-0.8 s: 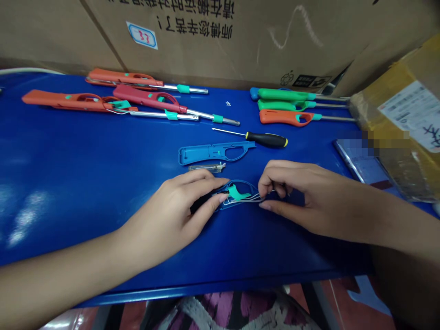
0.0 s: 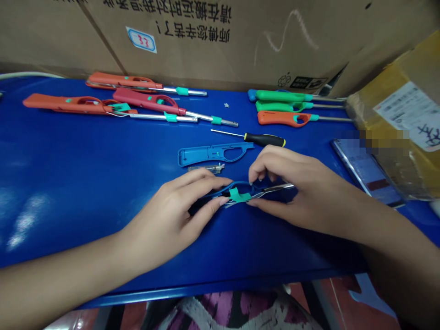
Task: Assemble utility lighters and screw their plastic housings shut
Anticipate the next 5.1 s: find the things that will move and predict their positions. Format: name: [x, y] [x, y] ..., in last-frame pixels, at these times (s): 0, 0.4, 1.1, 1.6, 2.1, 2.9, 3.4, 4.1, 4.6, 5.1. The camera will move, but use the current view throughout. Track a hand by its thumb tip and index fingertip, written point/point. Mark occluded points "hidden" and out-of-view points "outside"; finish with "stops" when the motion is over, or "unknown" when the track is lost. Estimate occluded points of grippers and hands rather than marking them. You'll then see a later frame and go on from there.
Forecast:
left hand: [226, 200]/[238, 184] [228, 197]/[234, 181] [225, 202]/[236, 185] [229, 211]/[237, 189] [230, 208]/[237, 194] [225, 193]/[238, 183] [209, 175]/[209, 166] [219, 211]/[239, 199] [218, 213]/[239, 197] [216, 210]/[240, 197]
right hand: [253, 201]/[252, 189] [256, 195]/[248, 200] [253, 200]/[251, 179] [253, 203]/[248, 197] [252, 205]/[250, 204] [246, 198]/[239, 179] [259, 211]/[257, 203] [274, 196]/[273, 199] [271, 188]/[270, 197] [275, 192]/[266, 178]

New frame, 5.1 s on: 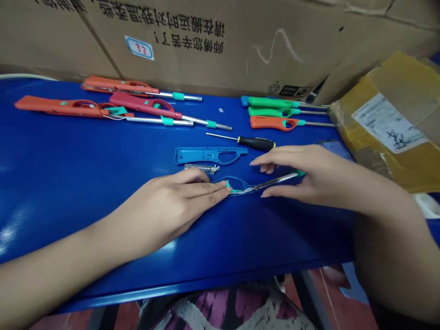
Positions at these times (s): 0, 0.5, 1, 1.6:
right hand: [265, 191]/[257, 179] [270, 190]/[256, 191] [276, 196]/[254, 191] [278, 196]/[254, 192]

